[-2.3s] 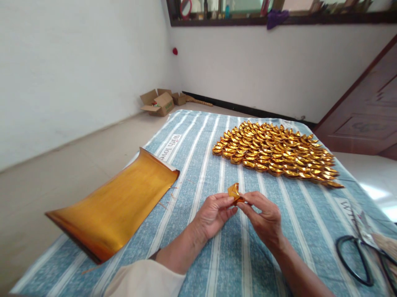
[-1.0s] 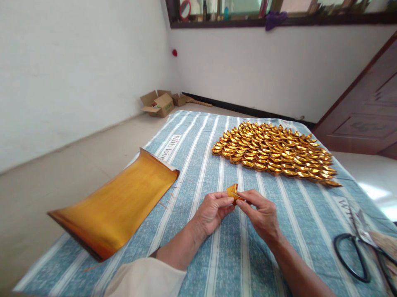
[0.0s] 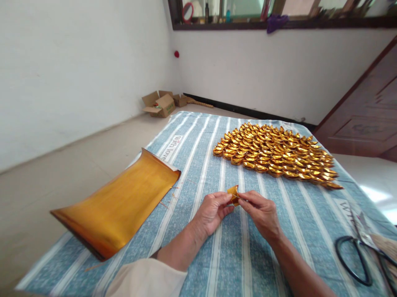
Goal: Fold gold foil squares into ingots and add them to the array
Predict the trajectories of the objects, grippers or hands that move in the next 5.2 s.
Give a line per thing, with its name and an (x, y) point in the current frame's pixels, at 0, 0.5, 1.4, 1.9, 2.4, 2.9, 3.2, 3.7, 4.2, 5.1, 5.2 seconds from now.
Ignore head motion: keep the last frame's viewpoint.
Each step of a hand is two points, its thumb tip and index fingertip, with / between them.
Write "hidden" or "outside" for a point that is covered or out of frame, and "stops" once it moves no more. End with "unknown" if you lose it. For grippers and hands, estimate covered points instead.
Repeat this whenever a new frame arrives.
folded gold foil ingot: (233, 194) (234, 194) (234, 204) (234, 204) (236, 205) stops
left hand: (234, 196)/(234, 197) (231, 193)/(233, 193) (232, 201)/(234, 208) (232, 201)/(234, 208) (232, 203)/(234, 209) (232, 203)/(233, 212) (232, 202)/(234, 211) stops
right hand: (240, 202)/(236, 195) (240, 200)/(237, 198) (238, 204)/(238, 198) (236, 201)/(236, 203) (238, 202)/(235, 206) stops

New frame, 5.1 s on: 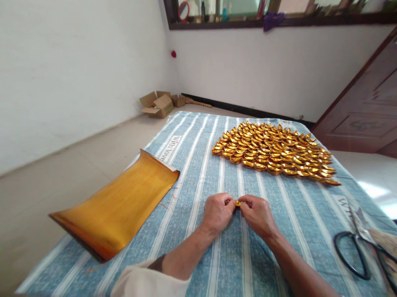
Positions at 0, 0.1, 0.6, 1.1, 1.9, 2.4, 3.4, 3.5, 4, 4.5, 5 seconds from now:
folded gold foil ingot: (237, 204) (237, 204) (237, 203) (237, 203) (237, 202) (235, 192) (239, 196) (238, 197) (222, 187) (224, 184) (232, 185)
left hand: (232, 202)/(235, 208) (232, 202)/(236, 208) (232, 202)/(236, 207) (231, 202)/(235, 208) (233, 197)/(234, 208) (227, 188)/(229, 183) (237, 196)/(240, 200) (237, 197)/(240, 199) (222, 186)/(231, 186) (222, 184)/(230, 183) (230, 186)/(234, 185)
right hand: (242, 203)/(235, 206) (242, 203)/(235, 206) (241, 202)/(235, 205) (241, 202)/(236, 206) (242, 202)/(235, 202) (242, 197)/(235, 190) (245, 193)/(243, 186) (244, 194)/(242, 186) (245, 196)/(243, 187) (243, 196)/(241, 190) (240, 199)/(238, 190)

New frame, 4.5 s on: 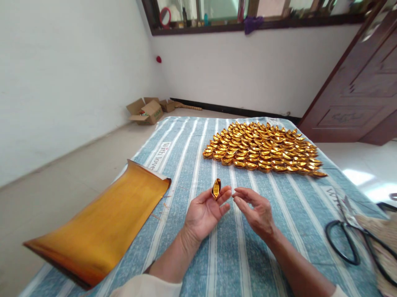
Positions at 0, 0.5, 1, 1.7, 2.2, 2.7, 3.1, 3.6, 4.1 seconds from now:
folded gold foil ingot: (216, 189) (224, 189) (227, 192) (227, 197) (228, 205) (228, 194) (228, 195) (227, 193) (224, 190)
left hand: (214, 189)/(222, 187) (222, 190)/(226, 188) (226, 195)/(229, 194) (224, 196)/(228, 194) (224, 199)/(233, 198) (230, 205)/(232, 195) (230, 200)/(232, 197) (228, 197)/(230, 195) (225, 195)/(227, 194)
right hand: (236, 199)/(234, 193) (233, 202)/(230, 194) (234, 200)/(230, 195) (240, 192)/(236, 191) (237, 202)/(233, 199) (238, 200)/(238, 200) (237, 201)/(236, 203) (236, 200)/(236, 204) (239, 200)/(232, 201)

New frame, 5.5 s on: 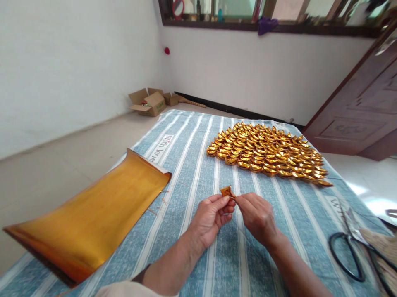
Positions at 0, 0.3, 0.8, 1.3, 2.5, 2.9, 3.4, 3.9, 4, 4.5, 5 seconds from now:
right hand: (239, 201)/(236, 209) (240, 203)/(238, 211) (240, 204)/(236, 210) (240, 204)/(237, 213) (237, 202)/(238, 206) (239, 201)/(241, 203) (242, 205)/(237, 203) (243, 203)/(240, 200) (243, 203)/(239, 205) (243, 202)/(241, 209) (243, 202)/(241, 203)

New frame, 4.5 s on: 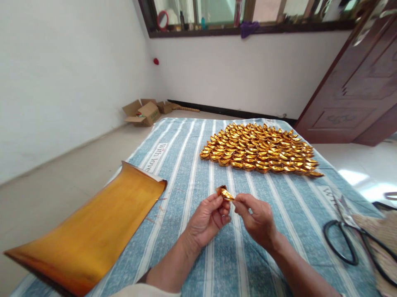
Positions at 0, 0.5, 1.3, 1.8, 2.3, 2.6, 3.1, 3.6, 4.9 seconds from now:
folded gold foil ingot: (225, 194) (225, 195) (224, 192) (224, 192) (225, 193) (224, 193) (223, 195) (222, 199) (209, 163)
left hand: (224, 198)/(225, 198) (225, 199)/(225, 198) (223, 196)/(225, 196) (222, 195)/(225, 198) (222, 196)/(226, 199) (223, 197)/(226, 199) (222, 199)/(225, 202) (222, 206)/(220, 190) (207, 165)/(210, 163)
right hand: (235, 202)/(234, 208) (235, 201)/(234, 203) (233, 203)/(231, 197) (232, 199)/(231, 195) (232, 200)/(230, 197) (230, 199)/(229, 196) (230, 198)/(229, 197) (226, 204)/(225, 204) (226, 202)/(224, 202)

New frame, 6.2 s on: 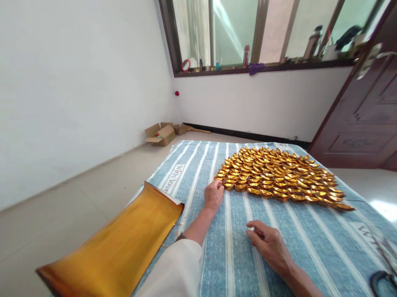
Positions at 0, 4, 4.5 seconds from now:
gold foil sheet: (118, 244) (153, 273) (172, 277)
left hand: (221, 187)/(224, 184) (217, 281)/(204, 251) outside/(221, 253)

